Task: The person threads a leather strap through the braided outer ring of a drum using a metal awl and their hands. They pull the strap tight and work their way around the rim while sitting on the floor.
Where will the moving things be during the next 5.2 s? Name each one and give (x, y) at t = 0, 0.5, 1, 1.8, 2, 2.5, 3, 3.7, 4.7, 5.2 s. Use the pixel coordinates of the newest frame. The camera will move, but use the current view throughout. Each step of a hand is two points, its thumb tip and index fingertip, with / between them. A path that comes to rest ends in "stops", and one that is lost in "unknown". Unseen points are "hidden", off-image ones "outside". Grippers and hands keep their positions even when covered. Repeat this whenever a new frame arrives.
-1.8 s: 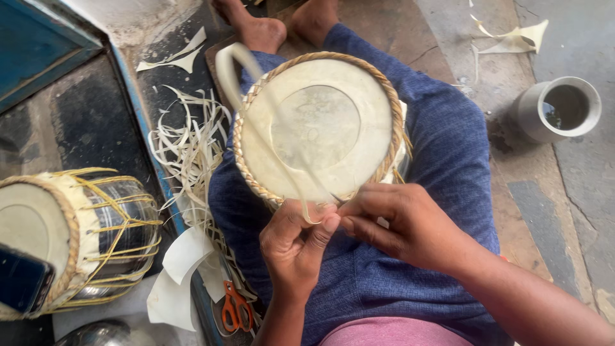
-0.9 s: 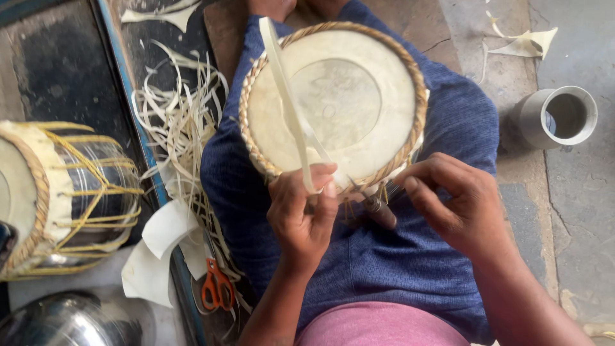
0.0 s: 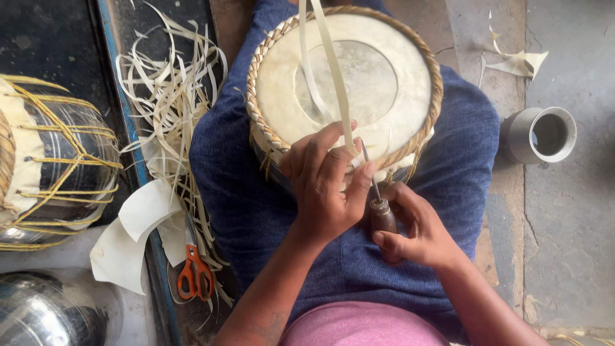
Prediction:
metal drum with cream head and braided rim: (344, 94) (344, 105) (344, 103) (348, 95) (346, 92) (348, 93) (352, 89) (345, 89) (346, 90) (358, 96)
metal awl with wooden handle: (381, 217) (466, 302) (412, 299) (412, 299) (412, 299) (412, 299) (437, 229) (419, 197) (392, 177) (390, 207)
long cream leather strap: (332, 62) (339, 39) (335, 73) (376, 149) (393, 158) (416, 196) (479, 178) stops
left hand: (371, 163)/(359, 146) (374, 119)/(362, 112) (373, 139)/(369, 122) (371, 136)/(367, 111) (367, 135)/(361, 117) (376, 142)/(364, 106) (382, 110)/(367, 109) (406, 149)/(365, 112) (394, 135)/(356, 123) (384, 152)/(395, 136)
right hand: (374, 236)/(372, 200) (439, 306)/(456, 274) (379, 185)/(391, 181) (375, 173)/(390, 175) (405, 185)/(424, 192) (421, 244)/(432, 212) (455, 246)/(432, 220) (430, 212)/(426, 172) (399, 196)/(410, 156) (384, 226)/(404, 185)

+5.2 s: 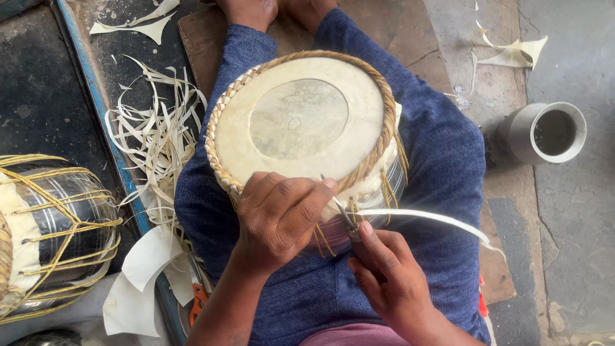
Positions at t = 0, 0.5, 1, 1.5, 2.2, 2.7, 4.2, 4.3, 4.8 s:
metal drum with cream head and braided rim: (303, 135) (300, 137) (296, 140) (296, 140) (292, 142) (295, 137) (289, 167) (285, 160) (306, 156)
metal awl with wooden handle: (357, 240) (367, 243) (367, 243) (367, 243) (358, 229) (379, 232) (306, 118) (377, 102) outside
long cream leather strap: (428, 215) (492, 248) (318, 196) (371, 238) (445, 260) (446, 262) (296, 167) (403, 242) (403, 242)
left hand: (326, 196)/(332, 181) (324, 197)/(335, 177) (322, 207)/(310, 203) (314, 196)/(299, 196) (328, 199)/(313, 180) (326, 192)/(313, 176) (270, 188)/(273, 153) (292, 194)/(292, 184) (318, 254)/(316, 244)
right hand: (350, 263)/(361, 222) (340, 203)/(344, 195) (342, 205)/(343, 197) (343, 194)/(339, 183) (353, 254)/(372, 220) (377, 255)/(388, 226) (287, 158)/(299, 115) (354, 153)/(380, 88) outside

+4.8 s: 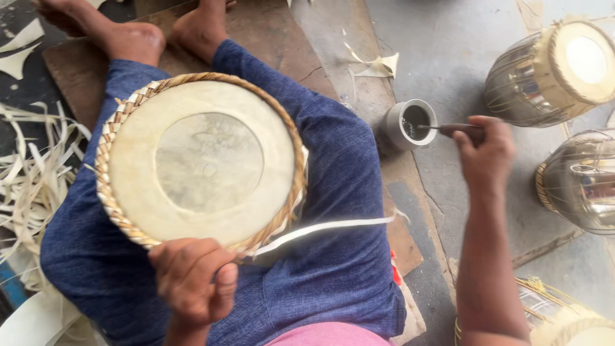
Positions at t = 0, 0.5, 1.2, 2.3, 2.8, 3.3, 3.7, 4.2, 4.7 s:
metal drum with cream head and braided rim: (203, 165) (210, 178) (194, 170) (198, 162) stops
metal awl with wooden handle: (456, 130) (441, 129) (247, 190) (206, 222) stops
long cream leather strap: (327, 226) (327, 226) (327, 226) (280, 245) (246, 305) outside outside outside outside
left hand: (232, 264)/(230, 254) (206, 271)/(209, 242) (210, 259)/(207, 227) (192, 289)/(190, 279) (190, 295)/(209, 301) (259, 311)/(268, 282) (273, 315)/(273, 302) (243, 281)/(245, 272) (237, 265)/(233, 264)
right hand: (457, 135)/(473, 122) (416, 125)/(429, 110) (259, 190)/(245, 172) (294, 234)/(301, 236) (300, 295)/(296, 301) (271, 303)/(269, 293) (269, 313)/(262, 305) (269, 275)/(270, 259) (272, 279)/(270, 269)

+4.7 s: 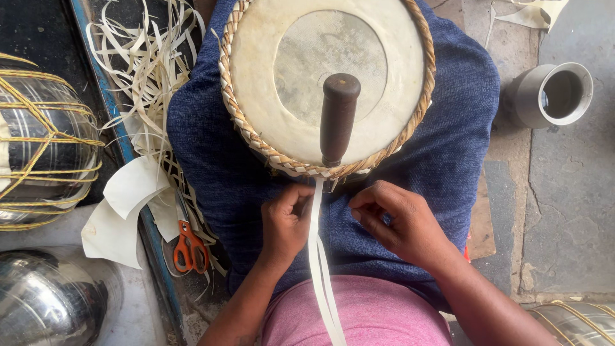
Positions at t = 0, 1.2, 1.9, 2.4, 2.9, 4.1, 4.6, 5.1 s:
metal drum with cream head and braided rim: (328, 75) (335, 74) (323, 76) (339, 67) (330, 76) (319, 70) (325, 68) (315, 90)
metal awl with wooden handle: (337, 125) (333, 110) (374, 263) (374, 263) (332, 208) (580, 187) outside (488, 106)
long cream leather strap: (322, 279) (283, 279) (302, 219) (408, 103) (315, 14) stops
left hand: (317, 194)/(315, 192) (332, 182)/(314, 159) (333, 180)/(312, 156) (311, 179)/(318, 157) (353, 178)/(339, 151) (342, 163)/(325, 158) (346, 165)/(331, 158) (329, 171)/(318, 154)
right hand: (355, 217)/(356, 207) (320, 115)/(329, 82) (364, 228)/(368, 204) (400, 81)/(405, 80) (365, 217)/(358, 209) (555, 217)/(571, 181) (596, 113)/outside unknown

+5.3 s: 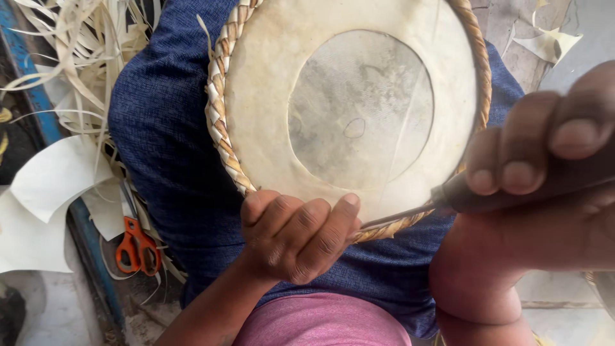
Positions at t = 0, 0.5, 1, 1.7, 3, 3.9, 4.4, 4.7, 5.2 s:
metal awl with wooden handle: (490, 190) (385, 173) (337, 236) (356, 207) stops
long cream leather strap: hidden hidden hidden (29, 108) (226, 297) (255, 218) (252, 221) (248, 217) (237, 225)
left hand: (354, 214)/(354, 196) (327, 211)/(335, 210) (329, 219)/(324, 219) (73, 119)/(66, 130) (101, 264)/(115, 244) (313, 237)/(322, 227) (329, 239)/(333, 230) (332, 235)/(336, 226) (343, 235)/(331, 229)
right hand: (602, 170)/(566, 159) (481, 155)/(451, 198) (435, 198)/(406, 230) (432, 153)/(410, 144) (315, 317)/(310, 278) (362, 260)/(372, 257) (347, 241)/(349, 229) (348, 228)/(351, 225) (415, 224)/(434, 215)

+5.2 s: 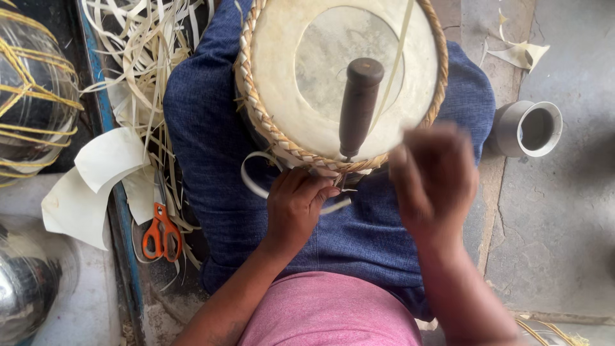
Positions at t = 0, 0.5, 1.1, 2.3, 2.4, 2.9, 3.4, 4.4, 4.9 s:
metal awl with wooden handle: (357, 115) (366, 99) (365, 270) (332, 223) (332, 223) (332, 223) (332, 223) (332, 223) (341, 219)
long cream leather strap: (250, 178) (235, 167) (350, 230) (374, 233) (327, 234) (411, 197) (448, 143) (456, 196) (393, 86)
left hand: (340, 189)/(329, 183) (342, 189)/(322, 153) (348, 197)/(333, 179) (343, 250)/(350, 243) (340, 261)/(347, 255) (344, 220)/(354, 215) (339, 204)/(349, 205) (344, 179)/(347, 180) (321, 168)/(313, 157)
right hand: (393, 147)/(406, 138) (355, 93)/(364, 52) (362, 293)/(344, 257) (365, 189)/(371, 136) (344, 193)/(350, 153) (393, 170)/(391, 144) (381, 164)/(382, 147) (405, 117)/(395, 124) (344, 216)/(347, 201)

